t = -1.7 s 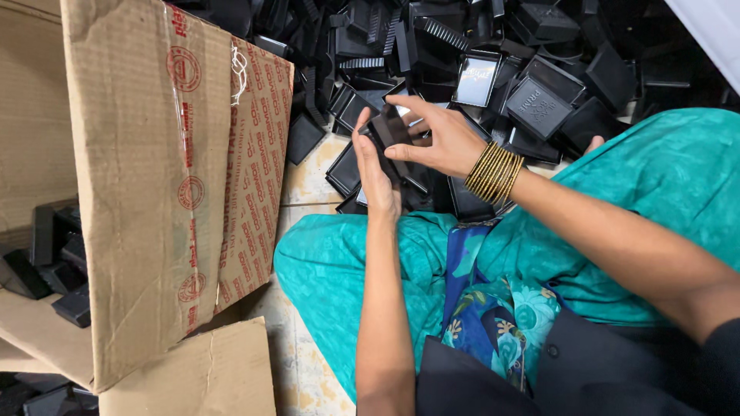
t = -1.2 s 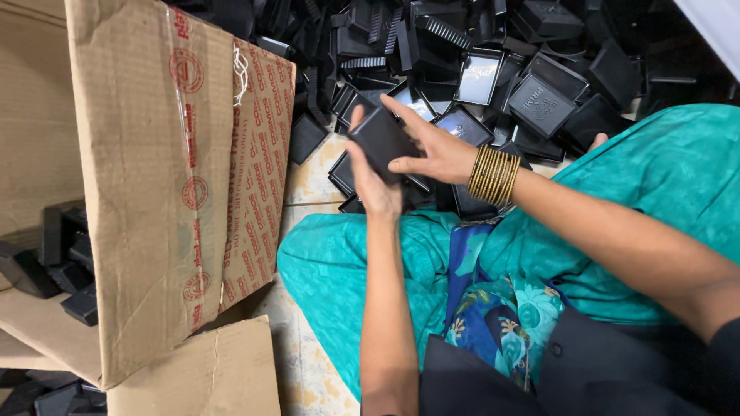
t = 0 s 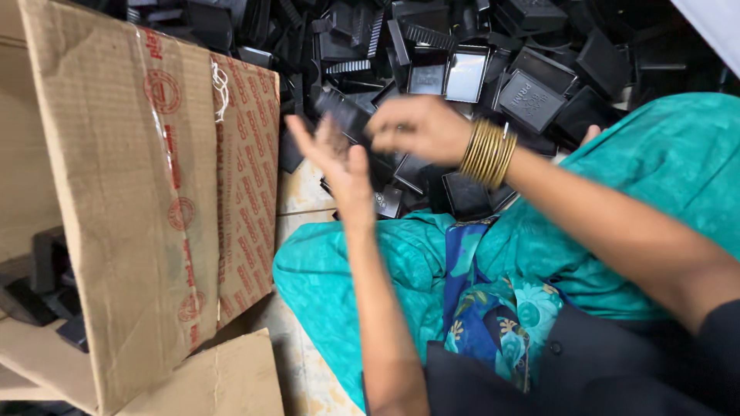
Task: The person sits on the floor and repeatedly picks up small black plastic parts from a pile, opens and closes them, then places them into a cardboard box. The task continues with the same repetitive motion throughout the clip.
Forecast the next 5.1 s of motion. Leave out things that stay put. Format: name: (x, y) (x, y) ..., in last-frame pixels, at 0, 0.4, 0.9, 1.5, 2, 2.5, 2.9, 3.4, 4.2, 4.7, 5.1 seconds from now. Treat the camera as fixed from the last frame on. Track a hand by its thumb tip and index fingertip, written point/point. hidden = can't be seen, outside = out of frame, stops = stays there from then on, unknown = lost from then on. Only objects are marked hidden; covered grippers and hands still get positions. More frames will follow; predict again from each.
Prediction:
black plastic case base: (345, 116) (307, 175) (345, 164) (355, 183) outside hidden hidden hidden hidden hidden hidden
black plastic case lid: hidden (363, 161) (356, 151) (366, 176) outside hidden hidden hidden hidden hidden hidden
black plastic case base: hidden hidden hidden hidden (343, 172) (348, 160) (342, 154) (353, 169) stops
black plastic case lid: hidden hidden hidden hidden hidden hidden (411, 115) (360, 138) (359, 149) (362, 158) (357, 161)
left hand: (319, 139)/(277, 117) (267, 189)/(274, 153) (320, 156)/(327, 128) (329, 151)/(338, 171) outside (357, 162)/(333, 144) (361, 152)/(323, 138) (322, 153)/(340, 138) (318, 159)/(332, 133) (321, 163)/(329, 132) (315, 165)/(323, 131)
right hand: (382, 136)/(379, 124) (364, 187)/(374, 152) (356, 178)/(346, 114) (370, 191)/(364, 152) (401, 99)/(382, 57) (443, 81)/(425, 57) (404, 146)/(420, 114) (382, 160)/(370, 132) (369, 188)/(358, 131) (374, 196)/(359, 142) (373, 196)/(354, 143)

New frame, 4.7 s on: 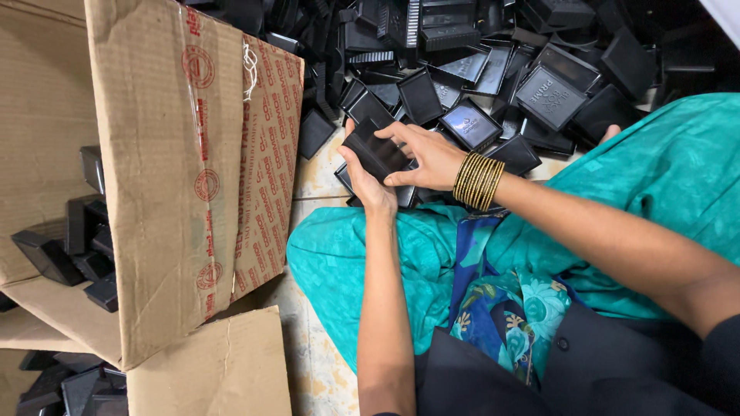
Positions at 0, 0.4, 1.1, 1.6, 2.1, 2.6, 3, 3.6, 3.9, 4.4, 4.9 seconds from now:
black plastic case base: (370, 155) (364, 156) (374, 158) (370, 180) hidden hidden hidden hidden hidden hidden hidden
black plastic case lid: (379, 148) (373, 150) (378, 153) (374, 176) hidden hidden hidden hidden hidden hidden hidden
black plastic case base: hidden hidden hidden hidden (442, 48) (373, 139) (371, 140) (386, 154) (376, 148) (373, 145) (373, 178)
black plastic case lid: hidden hidden hidden hidden hidden hidden outside (384, 129) (378, 111) (378, 135) (376, 172)
left hand: (338, 150)/(348, 121) (333, 151)/(343, 119) (331, 153)/(350, 138) (355, 168)/(338, 175) (102, 214)/(84, 190) (336, 147)/(345, 123) (333, 150)/(343, 117) (348, 140)/(361, 112) (340, 145)/(353, 111) (336, 148)/(344, 114) (337, 143)/(337, 166)
right hand: (388, 185)/(377, 131) (388, 185)/(372, 132) (390, 176)/(387, 137) (389, 180)/(377, 161) (457, 48)/(459, 30) (409, 82)/(416, 49) (497, 6)/outside (395, 153)/(397, 116) (390, 146)/(392, 101) (380, 165)/(374, 111) (379, 189)/(373, 161)

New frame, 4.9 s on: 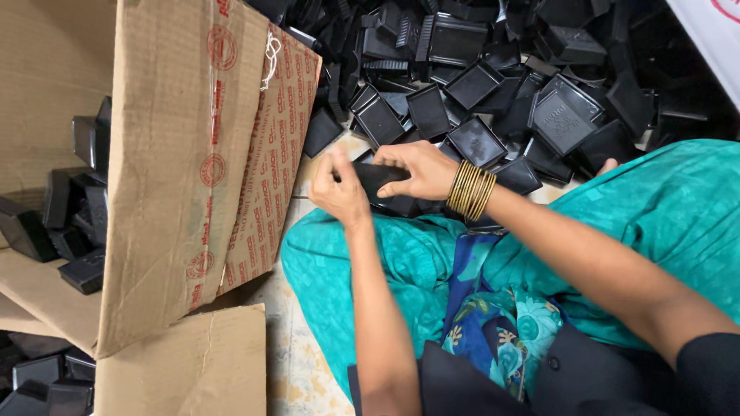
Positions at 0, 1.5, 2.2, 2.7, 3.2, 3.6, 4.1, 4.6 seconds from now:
black plastic case base: hidden (312, 139) (365, 145) (365, 157) (372, 155) (375, 179) (296, 145) hidden
black plastic case lid: hidden hidden (395, 116) (374, 136) (381, 147) (382, 175) (301, 140) hidden
left hand: (344, 145)/(340, 168) (334, 148)/(322, 125) (325, 159)/(328, 128) (348, 150)/(344, 121) (332, 155)/(342, 123) (362, 149)/(349, 172) (279, 158)/(276, 155) (387, 126)/(366, 100)
right hand: (381, 196)/(377, 167) (408, 183)/(389, 172) (398, 142)/(393, 87) (381, 154)/(380, 106) (376, 161)/(374, 109) (378, 186)/(376, 156) (456, 122)/(456, 95) unknown

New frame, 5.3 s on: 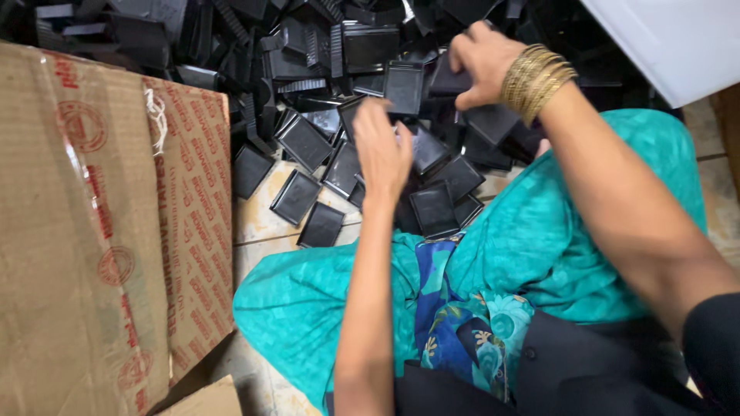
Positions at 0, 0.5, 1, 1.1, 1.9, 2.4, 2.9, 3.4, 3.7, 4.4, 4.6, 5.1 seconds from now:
black plastic case base: (357, 118) (374, 108) (345, 149) (346, 150) (349, 148) (348, 190) (160, 192) hidden hidden hidden hidden hidden
black plastic case lid: (451, 75) (443, 74) (365, 132) (360, 125) (359, 140) (353, 182) (162, 184) hidden hidden hidden hidden hidden
black plastic case base: hidden hidden hidden hidden hidden hidden hidden (323, 124) (278, 190) (334, 182) (333, 179) (334, 192)
black plastic case lid: hidden hidden hidden hidden hidden hidden (384, 175) (384, 175) (378, 178) (345, 162) (344, 170) (343, 188)
left hand: (409, 126)/(389, 100) (371, 107)/(361, 101) (326, 148)/(319, 115) (327, 147)/(321, 113) (333, 158)/(323, 120) (314, 165)/(319, 180) (106, 238)/(146, 193) (298, 168)/(233, 134) (247, 204)/(261, 163) (304, 177)/(308, 145) (307, 175)/(310, 143) (317, 172)/(313, 185)
right hand: (461, 110)/(457, 66) (455, 112)/(452, 52) (373, 164)/(362, 97) (373, 156)/(364, 91) (366, 182)/(348, 107) (371, 197)/(366, 169) (411, 122)/(419, 83) (383, 157)/(375, 137) (395, 179)/(367, 162) (355, 184)/(342, 132) (356, 193)/(344, 140) (359, 204)/(359, 173)

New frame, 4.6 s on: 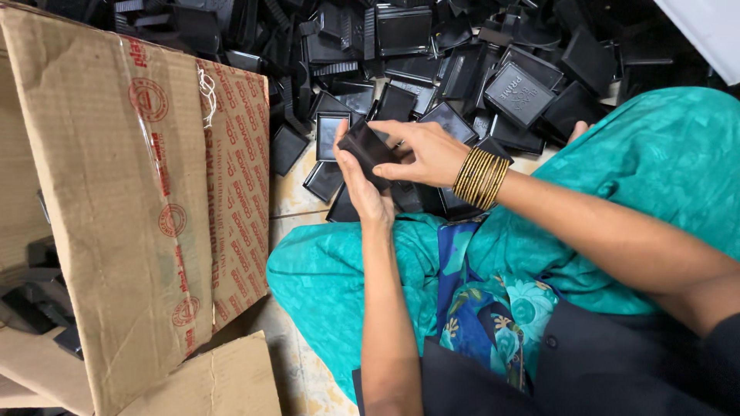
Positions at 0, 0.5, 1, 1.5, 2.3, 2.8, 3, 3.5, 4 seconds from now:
black plastic case lid: (372, 149) (371, 167) hidden hidden hidden hidden hidden hidden hidden
black plastic case base: hidden hidden hidden (442, 32) (354, 152) (389, 132) (389, 137) (386, 138) (379, 141)
black plastic case lid: hidden hidden hidden hidden (411, 74) (398, 126) (403, 133) (398, 132) (385, 137)
left hand: (337, 154)/(342, 124) (348, 152)/(344, 164) (52, 258)/(70, 246) (369, 132)/(352, 119) (318, 143)/(351, 136) (379, 123)/(378, 101) (372, 121)/(378, 96) (364, 125)/(375, 97) (354, 138)/(372, 118)
right hand: (382, 172)/(373, 121) (385, 183)/(387, 154) (493, 58)/(496, 20) (471, 19)/(477, 25) (426, 92)/(426, 71) (400, 142)/(403, 128) (403, 146)/(405, 113) (397, 149)/(394, 84) (384, 175)/(371, 114)

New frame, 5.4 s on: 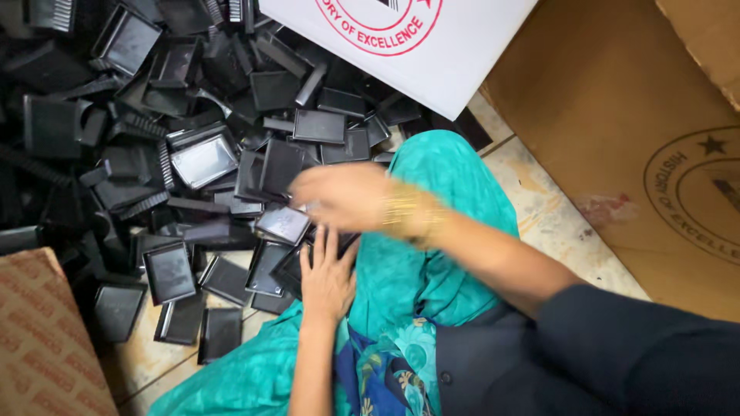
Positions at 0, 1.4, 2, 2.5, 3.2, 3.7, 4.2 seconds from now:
left hand: (355, 265)/(357, 236) (357, 207)/(354, 196) (307, 215)/(295, 194) (377, 244)/(378, 217) (276, 208)/(230, 183) outside outside
right hand: (321, 213)/(303, 195) (407, 120)/(410, 127) (396, 122)/(390, 121) (398, 99)/(393, 145) (349, 162)/(334, 153) (399, 176)/(389, 161) (374, 171)/(373, 158)

